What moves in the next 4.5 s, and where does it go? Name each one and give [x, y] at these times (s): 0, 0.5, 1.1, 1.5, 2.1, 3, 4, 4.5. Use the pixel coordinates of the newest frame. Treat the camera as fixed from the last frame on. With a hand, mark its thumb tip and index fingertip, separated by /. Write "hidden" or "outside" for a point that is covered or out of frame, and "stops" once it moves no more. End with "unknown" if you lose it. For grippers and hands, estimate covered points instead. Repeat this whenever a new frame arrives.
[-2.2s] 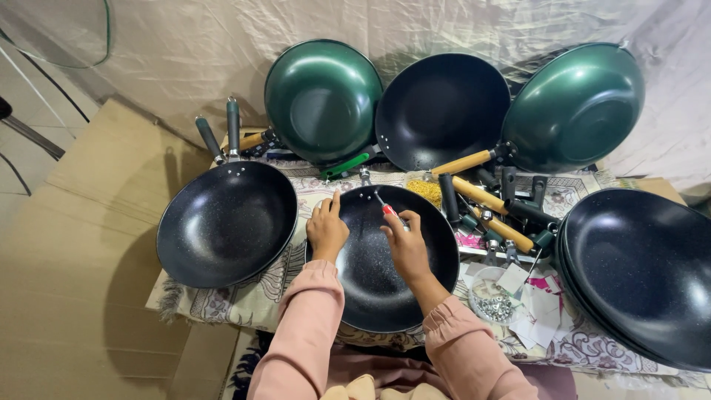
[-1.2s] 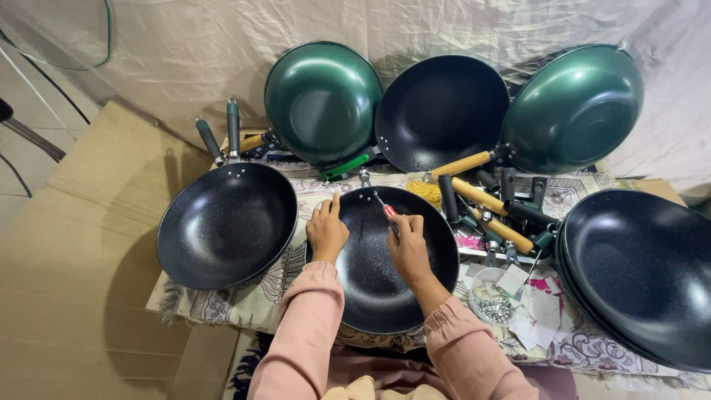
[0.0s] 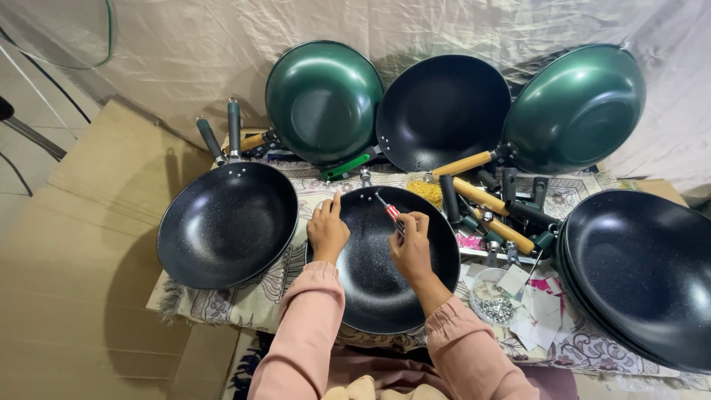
red and white screwdriver: [393, 212] [391, 211] [390, 212] [391, 212] [391, 213] [413, 215] [475, 222] [474, 222]
left hand: [337, 223]/[338, 194] [337, 223]/[338, 194] [337, 222]/[338, 194] [336, 223]/[338, 194] [337, 222]/[338, 194] [358, 224]/[354, 201] [468, 232]/[470, 207] [468, 235]/[468, 215]
right hand: [398, 232]/[397, 218] [394, 225]/[397, 213] [391, 224]/[397, 213] [390, 224]/[397, 214] [389, 224]/[397, 214] [419, 219]/[425, 212] [467, 233]/[478, 221] [468, 236]/[476, 220]

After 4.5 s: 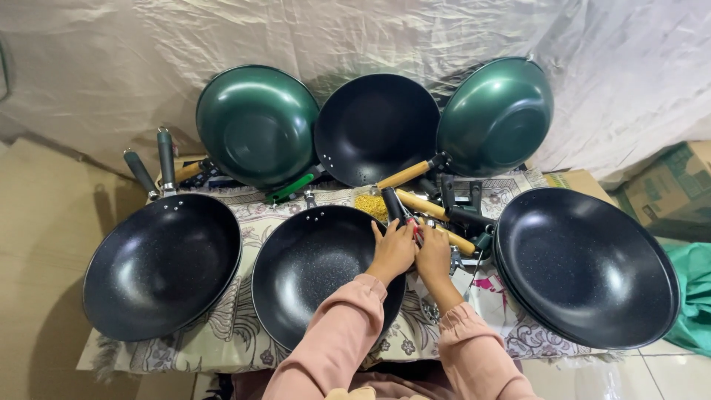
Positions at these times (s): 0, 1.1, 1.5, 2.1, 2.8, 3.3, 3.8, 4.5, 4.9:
black speckled wok: [328, 279] [316, 272] [318, 277] [312, 281] [311, 284] stops
black handle grip: [393, 207] [393, 207] [393, 207] [393, 207] [393, 207] [392, 213] [389, 207] [426, 223] [442, 247]
left hand: [413, 243]/[411, 224] [387, 296]/[393, 250] [377, 326]/[381, 286] [381, 318]/[374, 282] [360, 342]/[374, 302] [385, 221]/[380, 211] [395, 193]/[371, 194] [407, 245]/[405, 223] [403, 269]/[405, 248]
right hand: [413, 244]/[419, 228] [395, 245]/[394, 239] [388, 258]/[394, 260] [384, 292]/[399, 294] [403, 265]/[395, 247] [399, 231]/[400, 226] [392, 225]/[400, 216] [409, 233]/[425, 219] [438, 246]/[459, 237]

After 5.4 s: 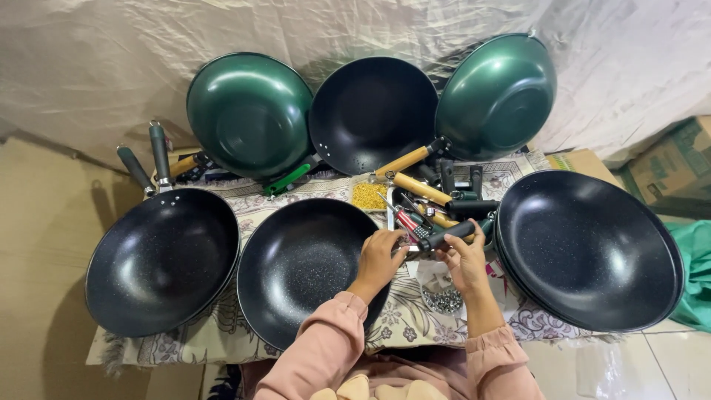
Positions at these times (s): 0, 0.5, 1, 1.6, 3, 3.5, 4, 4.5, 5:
black handle grip: [449, 234] [446, 233] [445, 233] [442, 235] [431, 245] [426, 249] stops
left hand: [408, 249]/[405, 235] [406, 251]/[405, 237] [405, 252]/[407, 237] [406, 253]/[406, 237] [413, 256]/[407, 242] [410, 217]/[410, 212] [411, 203]/[409, 194] [419, 190]/[420, 182] [371, 187]/[365, 181]
right hand: [446, 236]/[471, 219] [441, 237]/[481, 217] [441, 237]/[478, 219] [438, 238]/[475, 220] [458, 224]/[458, 222] [433, 220]/[432, 222] [435, 219]/[437, 220] [427, 219]/[430, 215] [427, 234]/[429, 192]

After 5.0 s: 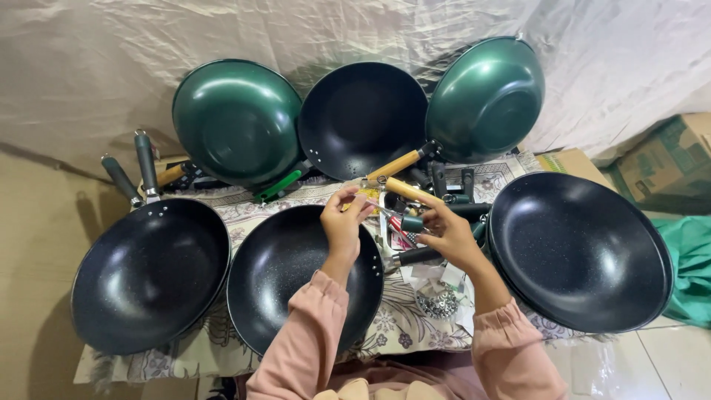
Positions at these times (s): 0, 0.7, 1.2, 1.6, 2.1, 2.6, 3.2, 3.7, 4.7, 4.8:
black handle grip: [419, 256] [419, 256] [434, 247] [431, 245] [429, 238] [427, 235] [426, 236] [426, 234] [428, 229] [429, 227]
green end cap with metal rod: [411, 223] [431, 243] [504, 232] [524, 230] [530, 227] [509, 223] [465, 226] [460, 224] [452, 219] [452, 218]
left hand: [362, 194]/[356, 189] [382, 223]/[377, 224] [437, 252]/[427, 231] [419, 262]/[406, 249] [417, 259]/[405, 244] [418, 257]/[403, 241] [417, 258]/[404, 241] [417, 254]/[402, 239] [435, 244]/[427, 221] [445, 240]/[436, 215]
right hand: [419, 240]/[420, 198] [450, 243]/[445, 239] [542, 232]/[528, 233] [570, 221]/[552, 226] [576, 217]/[559, 224] [552, 209]/[538, 215] [503, 207]/[488, 214] [476, 206]/[474, 207] [467, 210]/[456, 202] [466, 210]/[457, 202]

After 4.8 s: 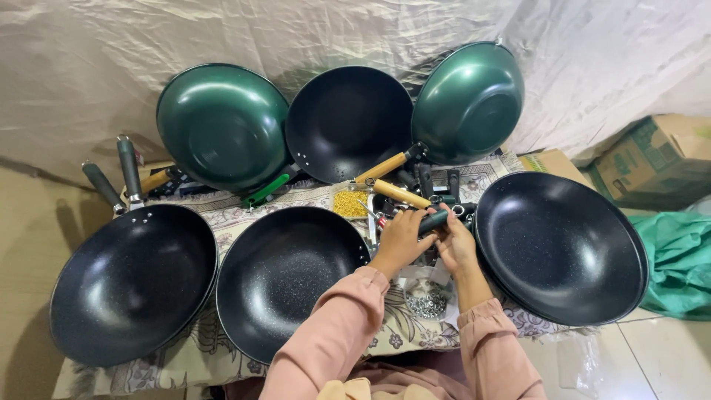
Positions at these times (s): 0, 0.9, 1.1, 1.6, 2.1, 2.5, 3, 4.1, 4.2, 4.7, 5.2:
right hand: [454, 210]/[445, 202] [457, 219]/[453, 207] [463, 223]/[453, 211] [452, 205]/[454, 202] [457, 210]/[458, 203] [456, 212]/[457, 206] [458, 208]/[458, 205] [455, 210]/[456, 204] [454, 209]/[454, 204] [454, 218]/[456, 206] [455, 211]/[458, 205]

